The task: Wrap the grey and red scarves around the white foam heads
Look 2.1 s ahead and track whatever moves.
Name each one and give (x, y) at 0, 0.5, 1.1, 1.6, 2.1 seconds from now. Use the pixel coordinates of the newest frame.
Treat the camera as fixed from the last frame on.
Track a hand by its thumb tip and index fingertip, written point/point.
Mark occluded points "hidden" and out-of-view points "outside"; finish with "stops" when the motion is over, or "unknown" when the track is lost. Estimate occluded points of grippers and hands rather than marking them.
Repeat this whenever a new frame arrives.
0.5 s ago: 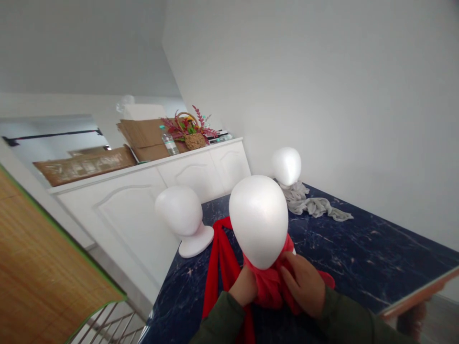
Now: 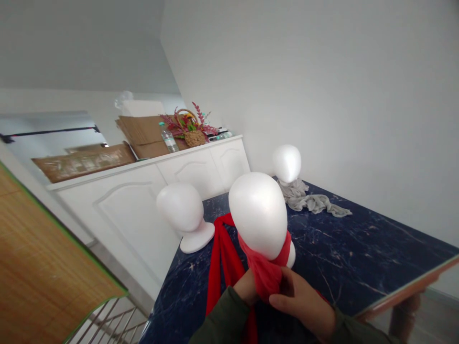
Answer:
coral red scarf: (267, 269) (269, 268) (267, 243) (260, 241) (264, 242)
white foam head: (259, 217) (254, 214) (254, 201) (245, 202) (239, 205)
right hand: (271, 301)/(264, 273) (280, 288)/(276, 286) (293, 244)/(288, 237) (275, 239)/(267, 229) (276, 231)/(274, 226)

